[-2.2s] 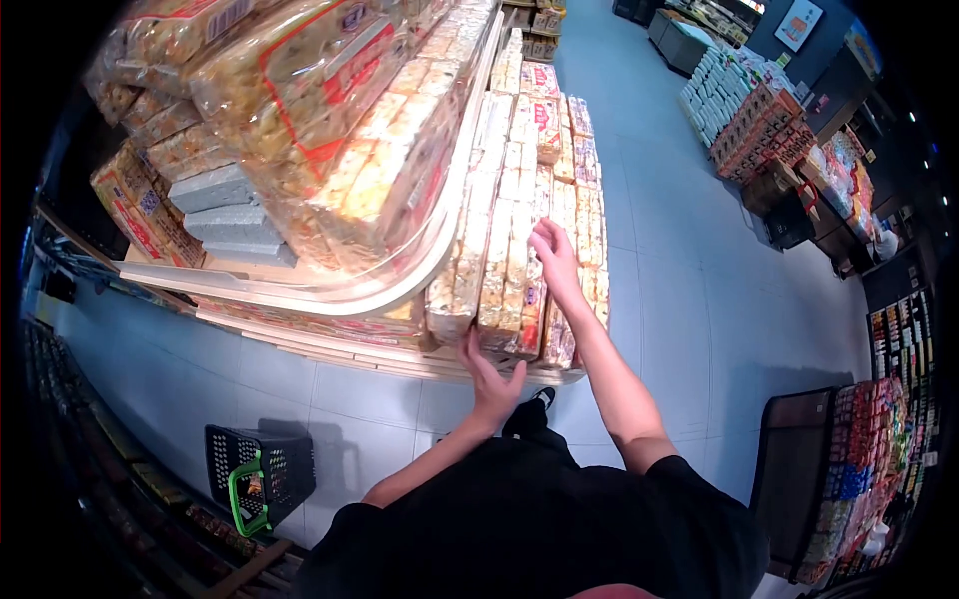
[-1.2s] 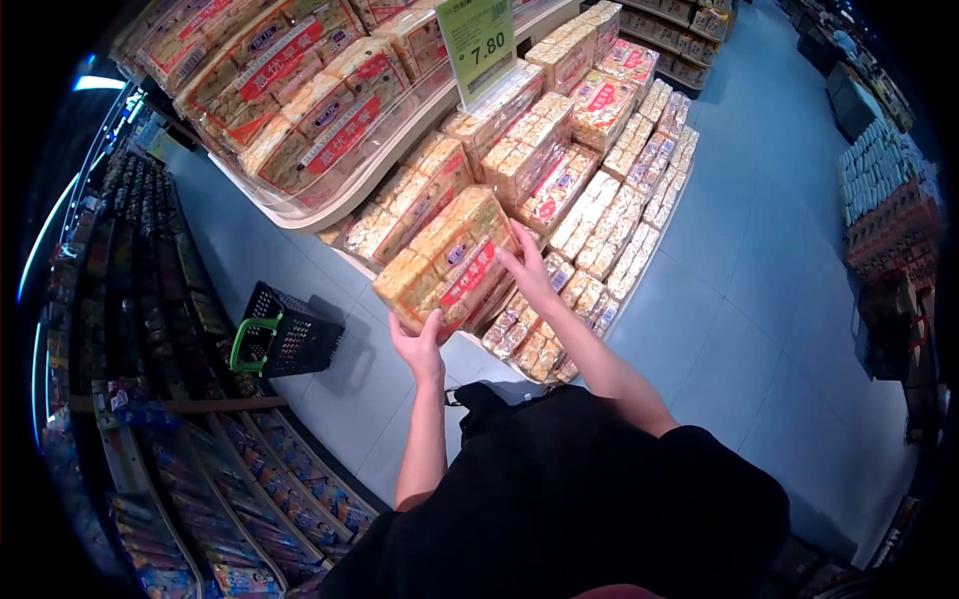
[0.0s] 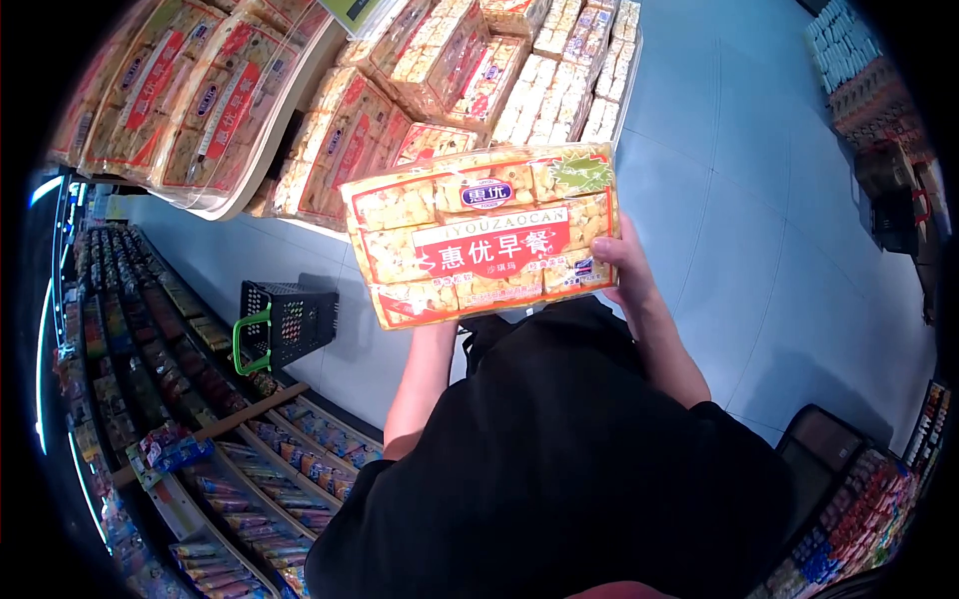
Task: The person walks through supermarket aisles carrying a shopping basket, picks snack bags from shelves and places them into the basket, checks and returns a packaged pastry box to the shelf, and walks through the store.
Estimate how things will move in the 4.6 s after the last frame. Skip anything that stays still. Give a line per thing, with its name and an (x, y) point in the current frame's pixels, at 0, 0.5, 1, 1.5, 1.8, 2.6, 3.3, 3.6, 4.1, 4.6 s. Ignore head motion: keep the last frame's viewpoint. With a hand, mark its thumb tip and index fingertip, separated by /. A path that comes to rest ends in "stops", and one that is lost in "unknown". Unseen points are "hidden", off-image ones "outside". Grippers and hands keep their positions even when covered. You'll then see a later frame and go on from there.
clear pastry pack with red label: (482, 237) (466, 290) (469, 372) (432, 440) (425, 429) (434, 250) (433, 231) (443, 240) (446, 244) (463, 272)
left hand: (418, 228)/(459, 211) (657, 337)/(675, 342) (648, 387)/(661, 394) (620, 419)/(633, 432) (628, 377)/(642, 387) (627, 230)/(638, 241) (620, 191)/(615, 202) (620, 180)/(620, 195) (627, 187)/(625, 198) (602, 174)/(629, 181)
right hand: (597, 242)/(572, 195) (592, 290)/(558, 232) (579, 387)/(553, 311) (508, 437)/(483, 380) (499, 414)/(473, 362) (521, 191)/(485, 176) (499, 163)/(468, 158) (501, 164)/(470, 165) (507, 171)/(475, 170) (512, 186)/(481, 191)

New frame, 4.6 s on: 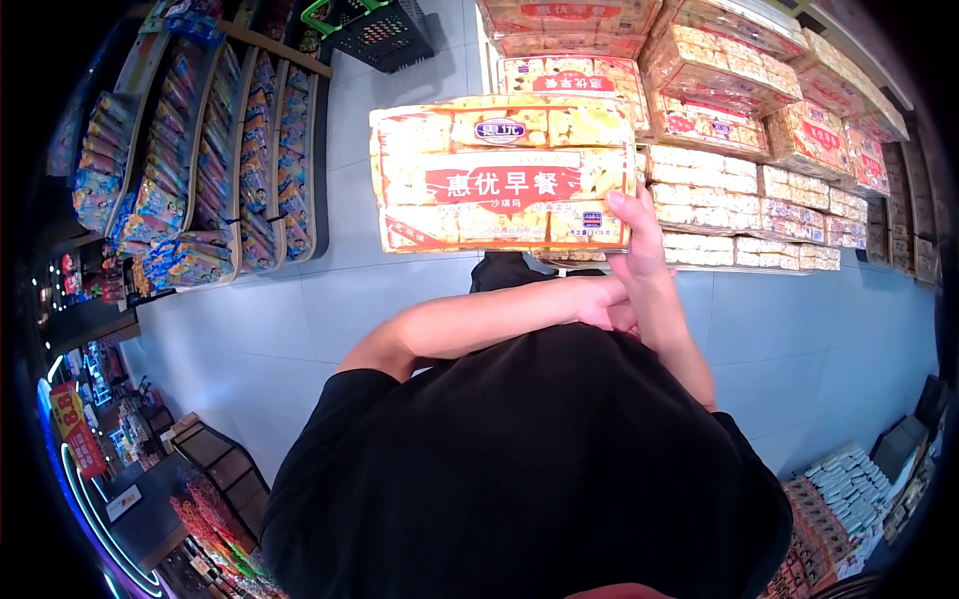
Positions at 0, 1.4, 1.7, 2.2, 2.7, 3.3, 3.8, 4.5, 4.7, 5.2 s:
clear pastry pack with red label: (503, 175) (535, 222) (553, 273) (582, 250) (575, 230) (555, 274) (609, 242) (594, 91) (572, 53) (574, 48)
left hand: (663, 274)/(666, 304) (504, 166)/(591, 170) (491, 174)/(579, 177) (517, 233)/(500, 188) (491, 206)/(489, 192) (510, 190)/(567, 195) (583, 245)/(589, 219) (529, 127)/(487, 56) (530, 83)/(478, 28) (553, 90)/(489, 65)
right hand: (614, 193)/(597, 159) (635, 218)/(653, 156) (638, 243)/(626, 220) (653, 240)/(653, 216) (653, 244)/(659, 192) (608, 299)/(593, 229) (617, 253)/(646, 198) (647, 121)/(702, 76) (618, 83)/(675, 49) (568, 174)/(583, 133)

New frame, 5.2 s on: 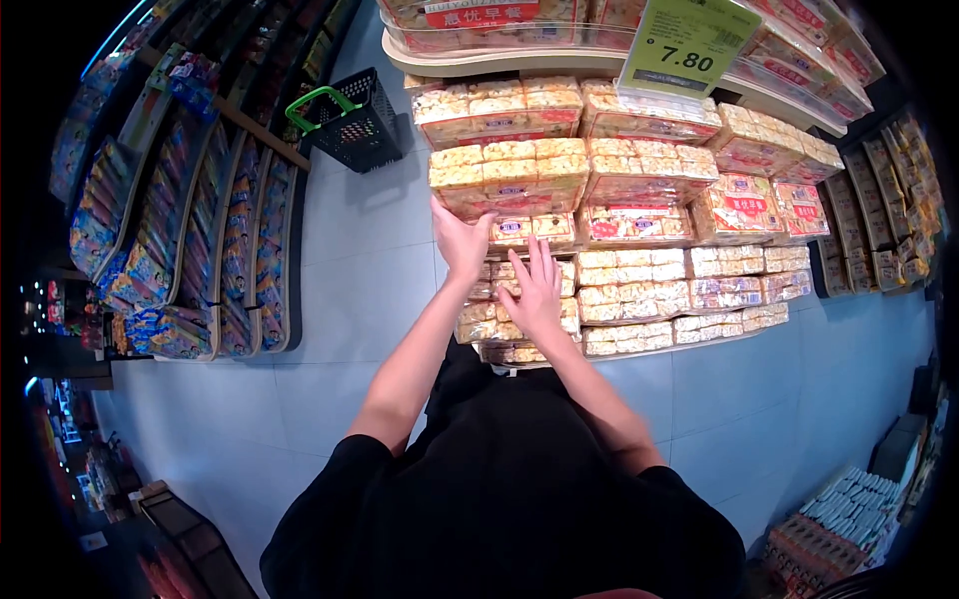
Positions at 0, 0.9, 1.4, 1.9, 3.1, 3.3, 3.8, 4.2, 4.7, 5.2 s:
black shopping basket with green handle: (352, 123) (352, 123) (352, 123) (352, 123) (349, 109) (353, 111) (350, 85) (346, 55) (345, 36) (348, 24)
left hand: (492, 214)/(439, 193) (365, 366)/(359, 358) (332, 391)/(337, 392) (322, 383)/(330, 386) (283, 124)/(278, 112) (300, 107)/(302, 103) (309, 67)/(308, 71) (315, 34)/(311, 37) (318, 13)/(313, 17) (322, 3)/(317, 7)
right hand: (505, 289)/(517, 252) (453, 279)/(455, 265) (379, 337)/(387, 333) (401, 317)/(411, 313) (310, 100)/(312, 92) (315, 99)/(321, 97) (315, 64)/(321, 61) (316, 34)/(326, 30) (317, 13)/(326, 10) outside

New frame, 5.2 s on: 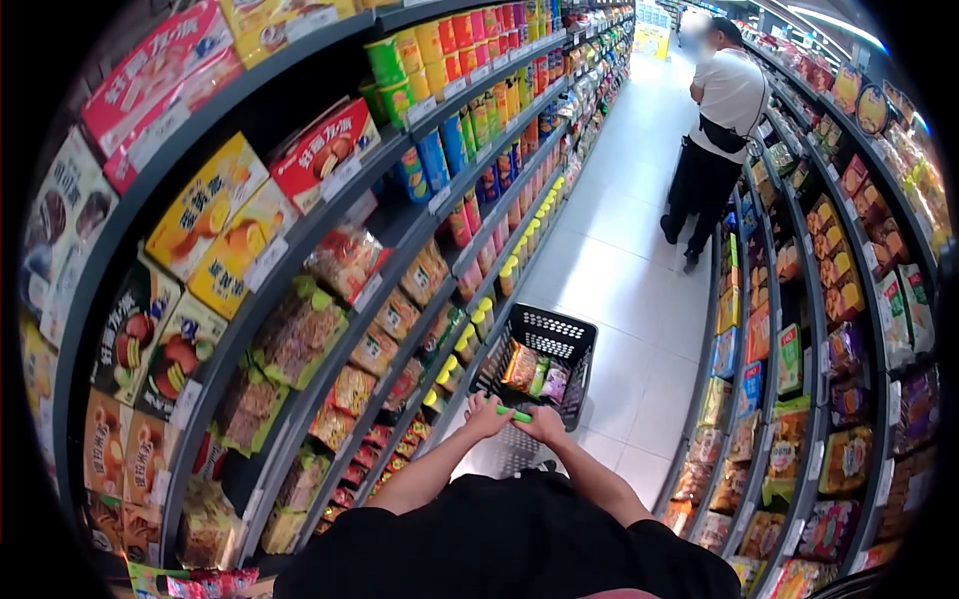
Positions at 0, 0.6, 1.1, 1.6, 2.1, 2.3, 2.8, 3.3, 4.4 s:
black shopping basket with green handle: (536, 365) (553, 303) (560, 262) (573, 251) (607, 238) (621, 233) (634, 234) (656, 246) (668, 356)
left hand: (512, 414)/(498, 402) (541, 336)/(527, 325) (553, 281)/(539, 274) (556, 257)/(543, 253) (580, 226)/(571, 217) (597, 222)/(588, 212) (603, 207)/(601, 197) (636, 196)/(644, 190) (709, 293)/(719, 291)
right hand: (512, 420)/(528, 417) (543, 338)/(556, 338) (558, 290)/(569, 289) (561, 272)/(570, 275) (584, 242)/(589, 251) (600, 235)/(605, 244) (600, 227)/(604, 231) (628, 238)/(630, 245) (613, 343)/(609, 344)

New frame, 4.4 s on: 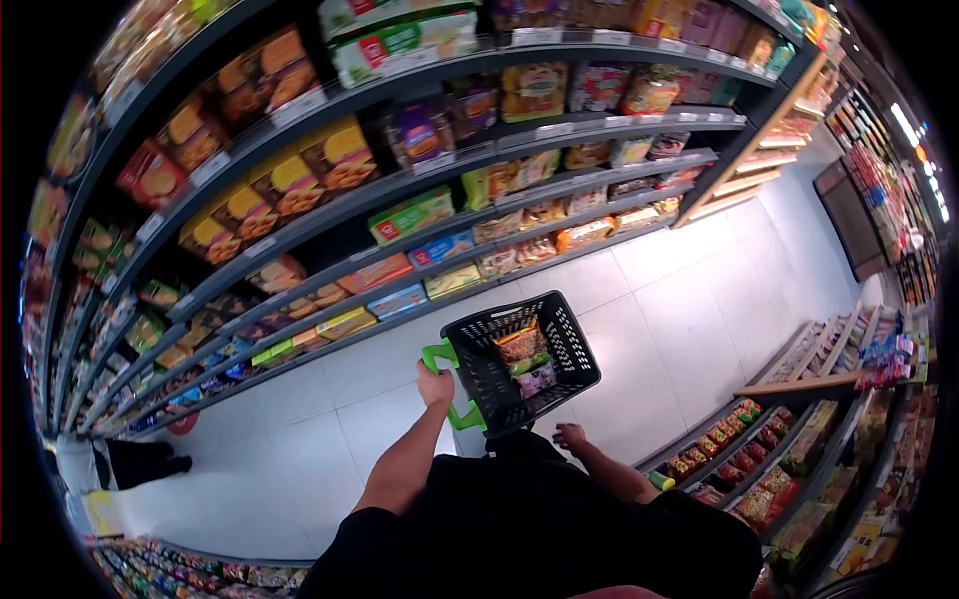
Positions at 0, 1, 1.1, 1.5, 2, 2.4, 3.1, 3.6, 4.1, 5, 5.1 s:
black shopping basket with green handle: (518, 364) (644, 357) (654, 356) (669, 367) (709, 358) (720, 348) (712, 323) (742, 306) (766, 300) (787, 278) (783, 280)
right hand: (555, 424)/(553, 427) (600, 382)/(593, 386) (589, 385)/(580, 388) (575, 391)/(563, 396) (732, 321)/(720, 318) (743, 330)/(739, 329) (724, 327)/(716, 329) (744, 298)/(737, 299) (770, 291)/(763, 290) (783, 250)/(778, 247) (782, 252)/(776, 249)

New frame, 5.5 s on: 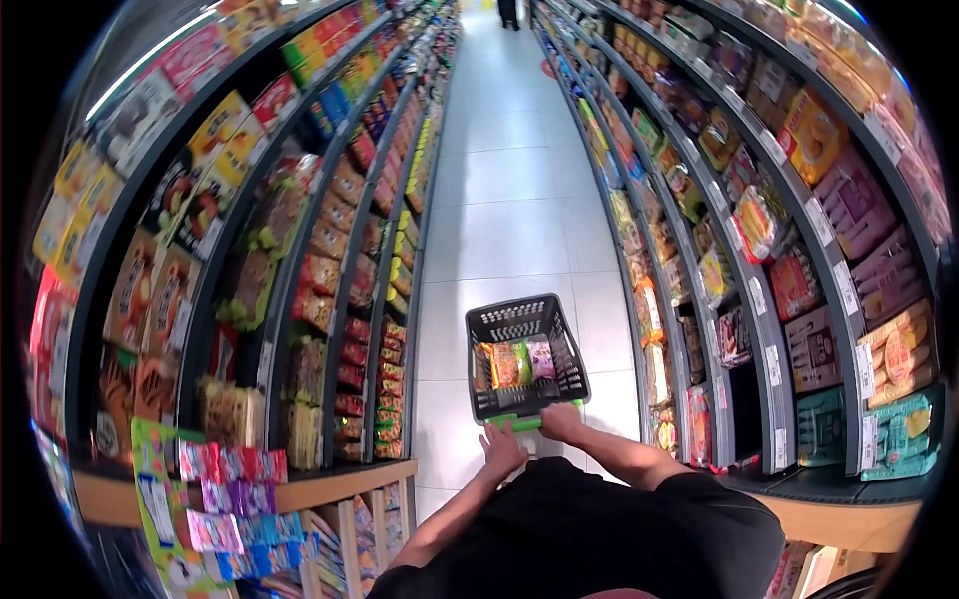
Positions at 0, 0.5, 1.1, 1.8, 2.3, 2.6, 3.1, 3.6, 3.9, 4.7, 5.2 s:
black shopping basket with green handle: (524, 359) (523, 283) (520, 204) (503, 135) (487, 103) (486, 92) (484, 73) (473, 62) (468, 55) (479, 44) (482, 41)
left hand: (522, 450)/(506, 421) (503, 359)/(490, 332) (509, 263)/(495, 241) (503, 174)/(486, 161) (487, 129)/(476, 123) (486, 116)/(474, 112) (486, 91)/(474, 90) (480, 76)/(470, 74) (471, 66)/(462, 66) (469, 53)/(462, 56) (474, 49)/(466, 51)
right hand: (547, 423)/(552, 423) (525, 341)/(531, 338) (527, 251)/(538, 226) (515, 163)/(519, 144) (505, 123)/(506, 114) (501, 112)/(503, 100) (499, 87)/(500, 77) (491, 72)/(493, 64) (483, 65)/(486, 60) (478, 53)/(480, 50) (479, 51)/(482, 47)

